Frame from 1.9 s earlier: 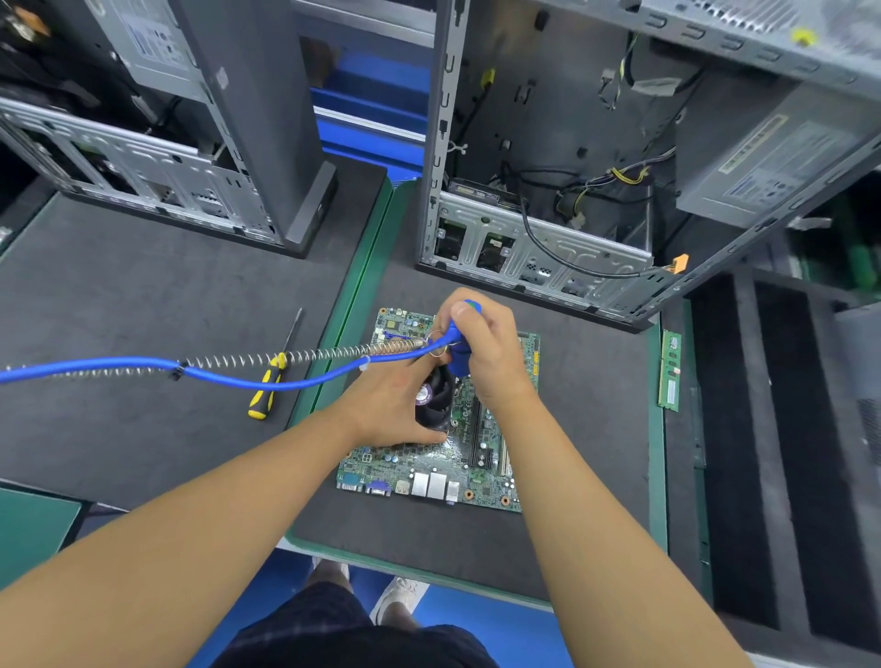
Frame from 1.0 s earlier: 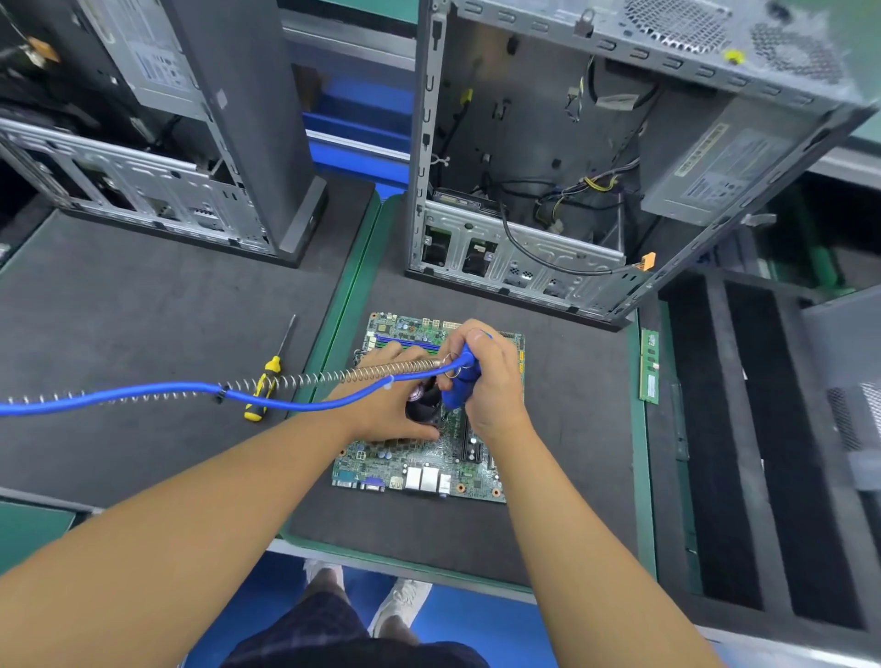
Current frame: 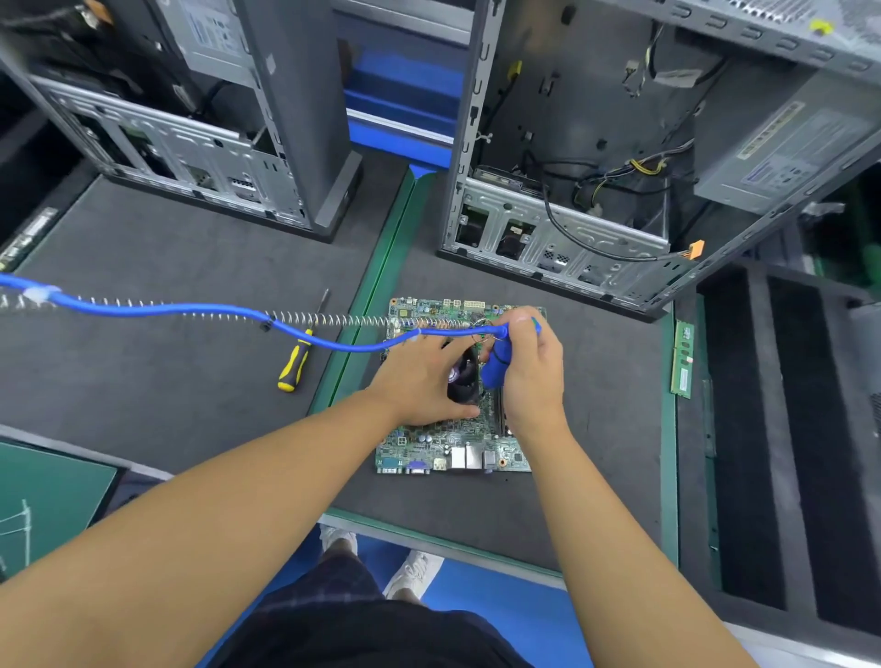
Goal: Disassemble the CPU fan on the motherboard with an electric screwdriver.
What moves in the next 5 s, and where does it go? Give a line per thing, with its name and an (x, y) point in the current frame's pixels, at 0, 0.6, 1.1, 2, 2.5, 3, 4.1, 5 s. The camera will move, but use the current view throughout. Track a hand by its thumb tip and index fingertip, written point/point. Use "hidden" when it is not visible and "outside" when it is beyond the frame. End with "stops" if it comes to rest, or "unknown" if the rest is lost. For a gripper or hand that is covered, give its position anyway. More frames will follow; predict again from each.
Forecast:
blue electric screwdriver: (497, 357) (505, 363) (497, 366) (503, 368) (492, 363) (489, 360) (410, 289) (409, 303)
left hand: (479, 413)/(471, 353) (477, 414)/(474, 356) (475, 414)/(471, 361) (476, 415)/(474, 359) (477, 413)/(466, 371) (475, 412)/(468, 369) (413, 406)/(418, 333) (420, 409)/(421, 339)
right hand: (511, 316)/(501, 336) (507, 328)/(495, 344) (493, 332)/(483, 349) (502, 337)/(489, 351) (484, 329)/(476, 352) (480, 324)/(470, 345) (405, 238)/(398, 274) (416, 261)/(401, 284)

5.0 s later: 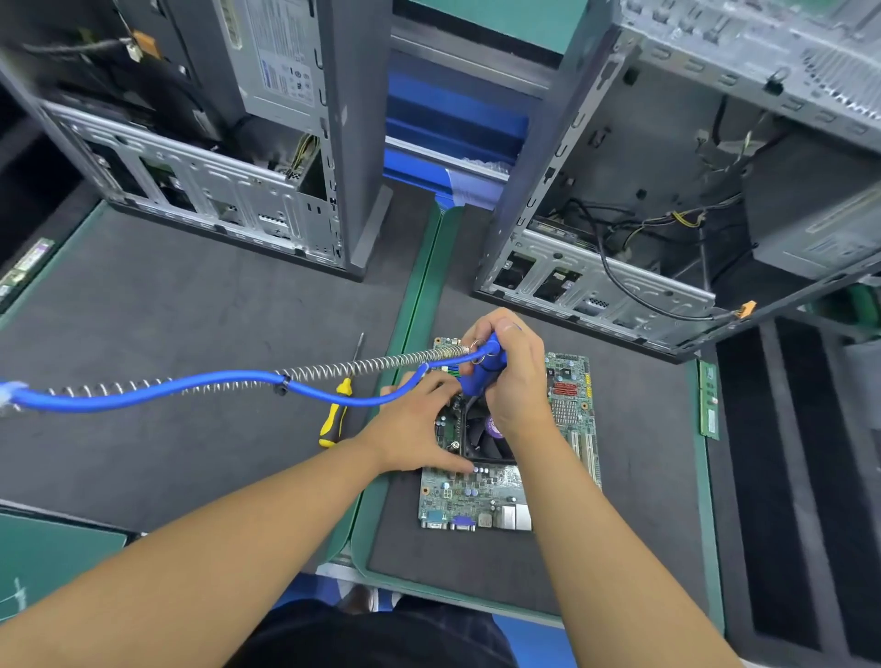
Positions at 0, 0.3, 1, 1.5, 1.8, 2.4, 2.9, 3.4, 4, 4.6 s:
blue electric screwdriver: (483, 368) (471, 377) (474, 378) (473, 372) (472, 376) (472, 375) (471, 376) (483, 418) (481, 416) (469, 423)
left hand: (478, 468)/(466, 388) (478, 466)/(467, 386) (478, 463)/(466, 392) (483, 469)/(471, 387) (483, 459)/(474, 394) (487, 465)/(475, 389) (485, 466)/(474, 385) (483, 468)/(474, 394) (483, 469)/(474, 401) (481, 463)/(475, 409)
right hand: (491, 324)/(473, 346) (471, 341)/(459, 361) (475, 337)/(461, 360) (475, 334)/(462, 352) (473, 339)/(462, 359) (471, 346)/(459, 358) (468, 338)/(458, 360) (489, 373)/(475, 396) (489, 371)/(473, 392) (463, 387)/(453, 403)

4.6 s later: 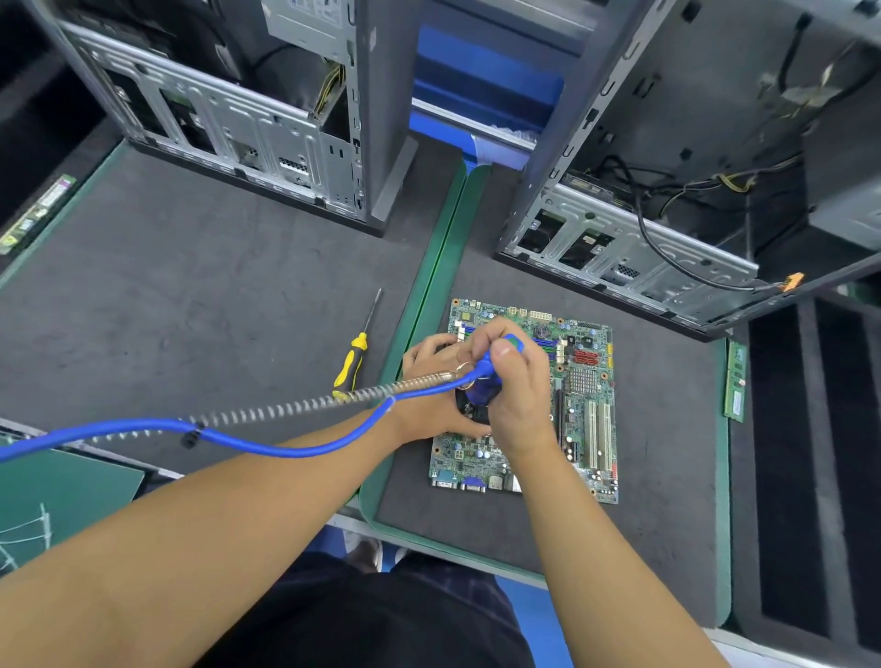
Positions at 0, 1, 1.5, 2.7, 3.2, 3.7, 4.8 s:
blue electric screwdriver: (487, 376) (492, 380) (489, 381) (490, 384) (491, 383) (532, 341) (500, 332)
left hand: (495, 424)/(492, 369) (489, 430)/(497, 396) (496, 427)/(492, 381) unknown
right hand: (484, 339)/(472, 355) (490, 351)/(480, 368) (488, 343)/(480, 362) (487, 343)/(480, 361) (487, 339)/(481, 359) (539, 293)/(523, 317) (509, 285)/(493, 307)

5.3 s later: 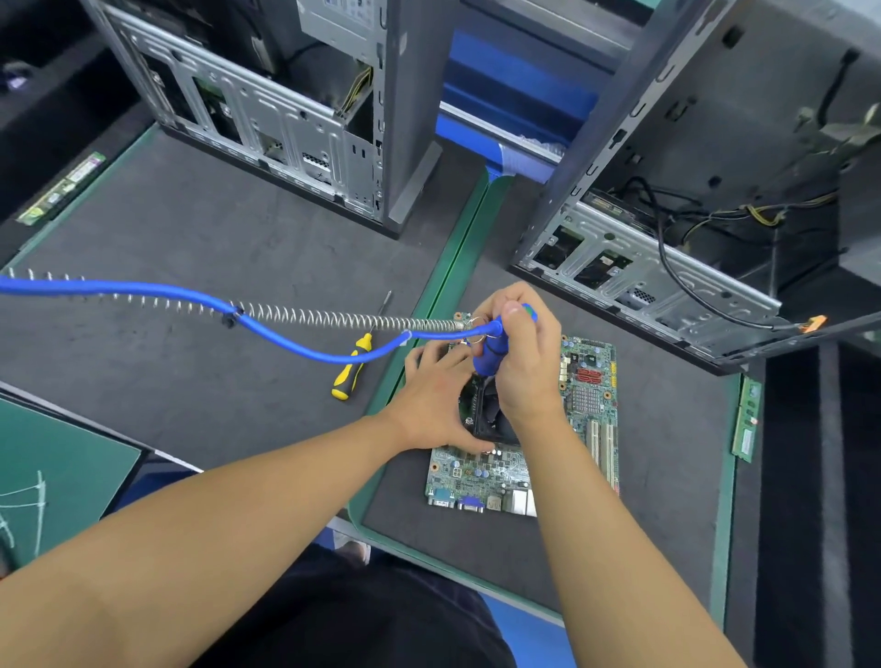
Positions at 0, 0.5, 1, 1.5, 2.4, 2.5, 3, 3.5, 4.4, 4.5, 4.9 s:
blue electric screwdriver: (493, 348) (494, 351) (485, 352) (491, 351) (484, 324) (473, 326) (460, 328) (452, 321) (588, 359) (587, 362) (609, 378)
left hand: (498, 447)/(491, 360) (496, 446)/(488, 362) (495, 446)/(488, 363) (493, 445)/(490, 365) (469, 434)/(494, 350) (469, 413)/(494, 344) (472, 352)/(474, 336) (463, 359)/(470, 312) (485, 427)/(476, 348) (494, 429)/(489, 359) (493, 425)/(479, 352)
right hand: (502, 301)/(488, 322) (498, 304)/(484, 328) (486, 312)/(482, 323) (487, 316)/(488, 326) (487, 302)/(471, 278) (477, 299)/(458, 275) (470, 290)/(445, 277) (467, 301)/(430, 272) (596, 299)/(571, 331) (600, 303)/(573, 333) (629, 321)/(599, 346)

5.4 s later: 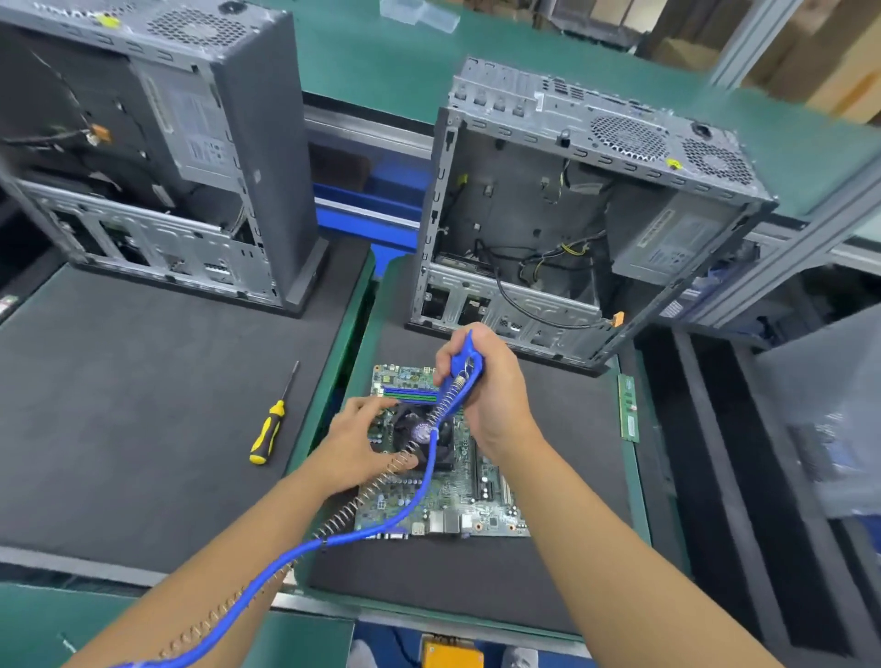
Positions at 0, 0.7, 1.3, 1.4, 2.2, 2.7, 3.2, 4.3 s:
blue electric screwdriver: (458, 377) (564, 406) (682, 431) (697, 434) outside outside outside outside
green motherboard with black CPU fan: (443, 450) (548, 475) (646, 491) (659, 494) (782, 520) (770, 519) (797, 523) (864, 536)
left hand: (418, 462)/(400, 402) (532, 491)/(506, 414) (648, 515)/(608, 445) (663, 521)/(624, 450) (802, 548)/(757, 480) (777, 534)/(741, 467) (825, 554)/(785, 484) outside/(835, 491)
right hand: (468, 332)/(450, 356) (576, 366)/(554, 386) (692, 393)/(670, 408) (709, 398)/(686, 412) outside/(870, 454) outside outside outside

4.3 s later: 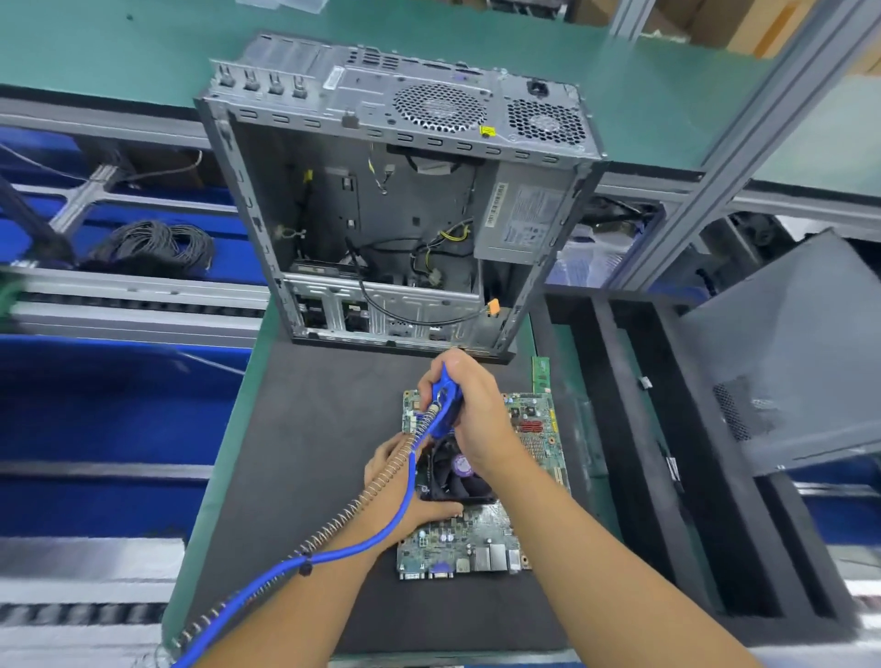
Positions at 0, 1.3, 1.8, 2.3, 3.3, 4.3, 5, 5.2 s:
blue electric screwdriver: (443, 406) (429, 412) (423, 408) (411, 415) (403, 420) (407, 401) (177, 536) outside
left hand: (463, 506)/(428, 435) (453, 514)/(428, 434) (450, 511)/(427, 435) (459, 506)/(438, 426) (449, 508)/(427, 439) (450, 515)/(424, 432) (224, 552)/(217, 527) outside/(54, 655)
right hand: (441, 360)/(430, 384) (429, 371)/(419, 393) (424, 363)/(415, 388) (399, 374)/(394, 395) (397, 393)/(390, 404) (397, 371)/(390, 387) (155, 552)/(124, 524) outside

